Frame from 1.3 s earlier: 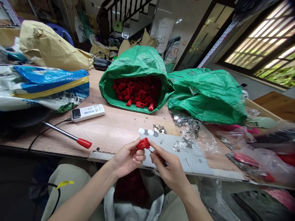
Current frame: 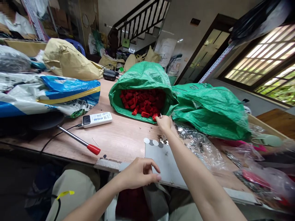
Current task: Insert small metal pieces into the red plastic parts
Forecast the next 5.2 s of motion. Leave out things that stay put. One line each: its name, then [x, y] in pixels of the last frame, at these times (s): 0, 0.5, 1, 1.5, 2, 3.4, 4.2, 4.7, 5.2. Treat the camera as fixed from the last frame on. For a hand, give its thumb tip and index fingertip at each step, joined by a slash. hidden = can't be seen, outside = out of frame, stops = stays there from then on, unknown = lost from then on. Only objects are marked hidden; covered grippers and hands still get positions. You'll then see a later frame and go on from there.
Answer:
red plastic part: [155, 117] [153, 152] [150, 158] [150, 155] [149, 157] [161, 171] [155, 161] [151, 161] [152, 162]
small yellow-handled screwdriver: [161, 117] [167, 135] [174, 159] [170, 157] [162, 156] [164, 165] [184, 150] [185, 147] [165, 161]
left hand: [162, 177]/[159, 173] [160, 166]/[151, 143] [151, 162]/[150, 157] [148, 158]/[151, 152] [148, 160]/[152, 155] [156, 170]/[161, 169] [152, 165]/[157, 157] [155, 166]/[156, 159] [154, 168]/[154, 161]
right hand: [156, 117]/[158, 119] [159, 153]/[160, 162] [164, 155]/[166, 155] [161, 151]/[160, 158] [153, 153]/[153, 156] [166, 169]/[164, 175] [185, 154]/[183, 155] [178, 149]/[180, 152] [156, 158]/[158, 165]

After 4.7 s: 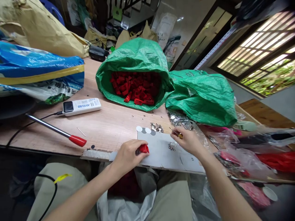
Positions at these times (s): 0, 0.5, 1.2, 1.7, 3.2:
small yellow-handled screwdriver: [177, 134] [157, 148] [156, 146] [154, 149] [155, 155]
right hand: [171, 135]/[172, 138] [149, 145]/[150, 151] [148, 145]/[151, 151] [147, 148]/[149, 149] [157, 154]/[151, 157]

